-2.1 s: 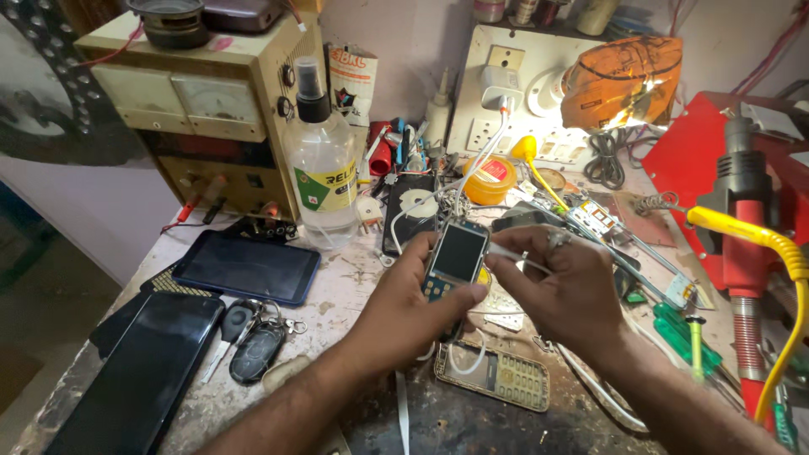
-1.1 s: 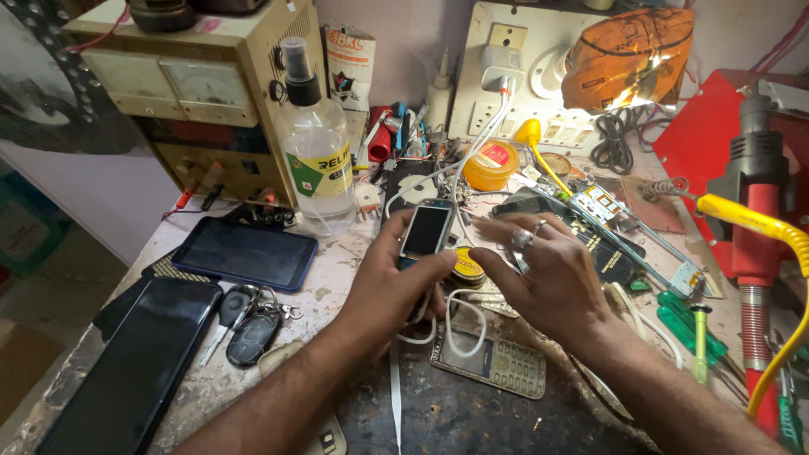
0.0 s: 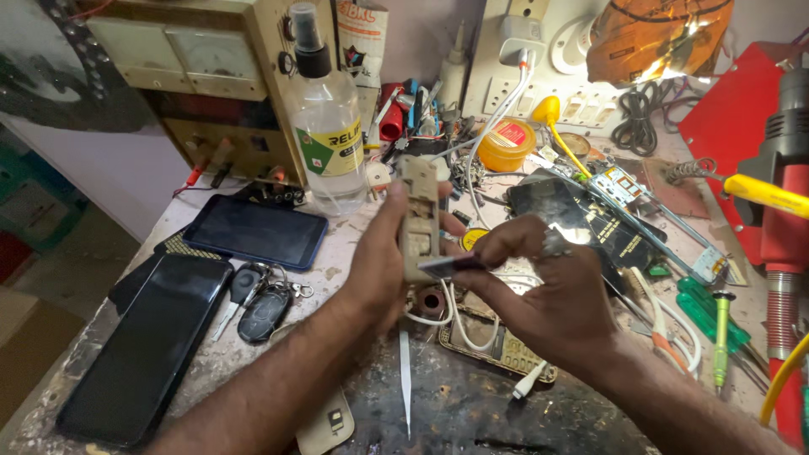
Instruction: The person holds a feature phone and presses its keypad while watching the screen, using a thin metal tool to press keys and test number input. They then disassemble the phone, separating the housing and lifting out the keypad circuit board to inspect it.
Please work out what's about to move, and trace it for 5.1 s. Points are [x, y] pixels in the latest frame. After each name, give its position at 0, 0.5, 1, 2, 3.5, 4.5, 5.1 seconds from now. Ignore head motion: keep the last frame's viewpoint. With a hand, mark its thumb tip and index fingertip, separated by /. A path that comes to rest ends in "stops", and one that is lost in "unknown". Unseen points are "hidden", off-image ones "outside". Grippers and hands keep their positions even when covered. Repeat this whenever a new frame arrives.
teal phone circuit board with screen: hidden [414, 211] [448, 238] [481, 276] [482, 278] stops
beige phone rear housing frame: [420, 221] [436, 206] [569, 226] [530, 248] stops
Samsung phone battery: [449, 265] [438, 376] stops
left hand: [391, 184]/[447, 192] [417, 182]/[445, 192] [425, 188]/[483, 207] [502, 290]/[507, 265] [498, 295]/[506, 269] [501, 306]/[516, 291] [504, 314]/[515, 295]
right hand: [462, 281]/[488, 264] [464, 305]/[483, 276] [611, 226]/[607, 219] [551, 340]/[530, 309] [562, 345]/[539, 299] [575, 345]/[582, 306] [576, 338]/[591, 308]

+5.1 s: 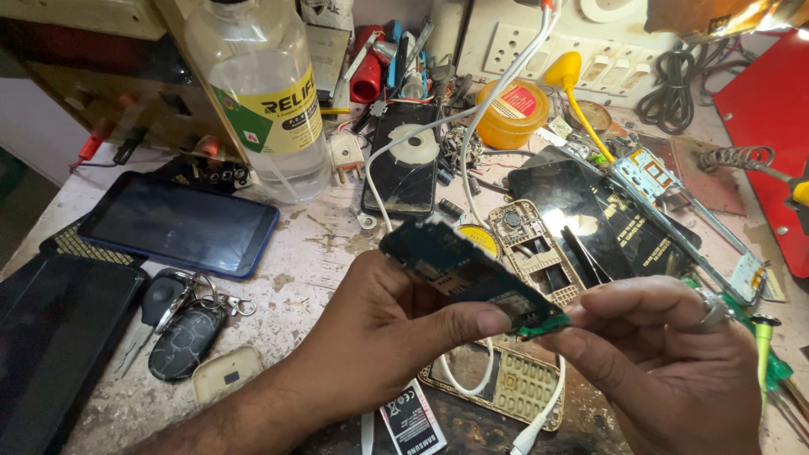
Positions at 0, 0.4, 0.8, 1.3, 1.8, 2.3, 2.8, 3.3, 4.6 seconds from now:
teal phone circuit board with screen: [473, 278] [479, 273] [479, 272] [475, 271] [475, 287] [476, 285] [476, 312] [478, 327] [484, 266]
left hand: [496, 326]/[509, 301] [498, 322]/[510, 291] [495, 319]/[507, 295] [503, 325]/[503, 296] [506, 345]/[516, 303] [501, 345]/[510, 301] [505, 357]/[500, 322] [515, 368]/[496, 335] [483, 318]/[428, 195]
right hand: [572, 341]/[591, 309] [583, 342]/[587, 284] [585, 341]/[585, 278] [573, 334]/[557, 271] [575, 333]/[575, 277] [591, 338]/[609, 286] [587, 339]/[603, 299] [585, 334]/[591, 300] [556, 345]/[544, 319]

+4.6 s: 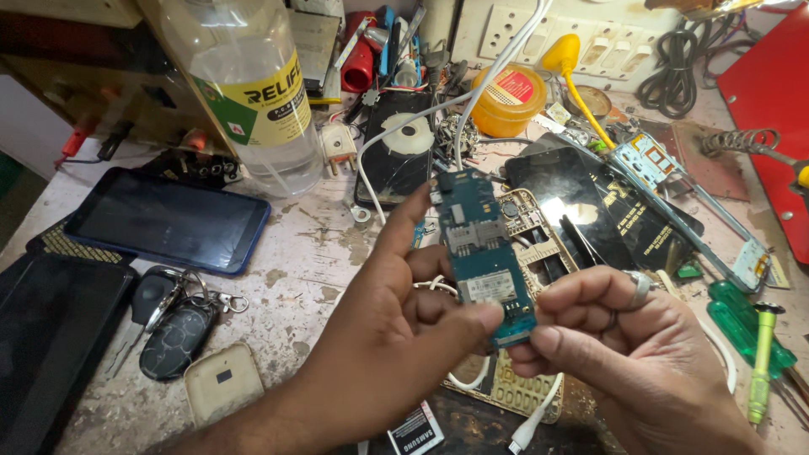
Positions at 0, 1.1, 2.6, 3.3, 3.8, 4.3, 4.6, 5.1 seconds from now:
teal phone circuit board with screen: [482, 257] [500, 274] [505, 276] [505, 273] [503, 278] [504, 282] stops
left hand: [480, 310]/[423, 186] [491, 353]/[456, 193] [493, 355]/[464, 195] [492, 352]/[461, 196] [498, 352]/[461, 197] [497, 351]/[459, 207] [493, 351]/[465, 217] [495, 348]/[465, 211]
right hand: [555, 336]/[543, 309] [546, 353]/[545, 300] [549, 355]/[546, 301] [566, 346]/[546, 292] [567, 351]/[549, 293] [555, 370]/[553, 300] stops

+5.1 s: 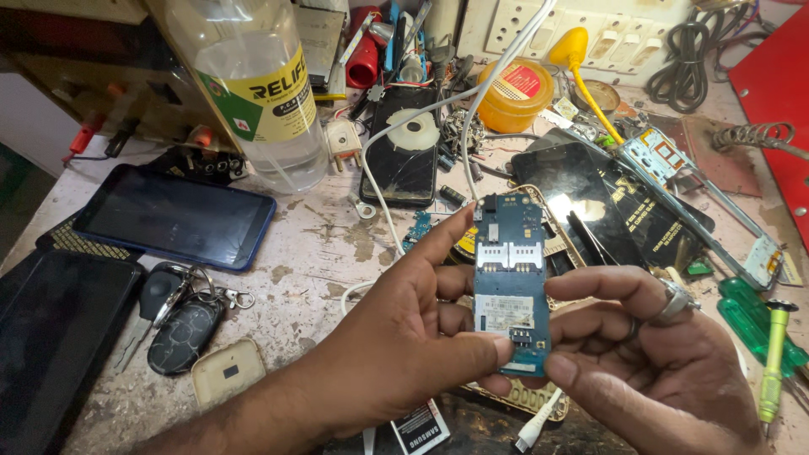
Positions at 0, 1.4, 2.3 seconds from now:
teal phone circuit board with screen: [511, 282] [517, 244] [490, 366]
left hand: [502, 346]/[471, 208] [501, 315]/[488, 256] [490, 381]/[478, 348]
right hand: [567, 369]/[560, 292] [572, 335]/[596, 293] [588, 346]/[626, 329]

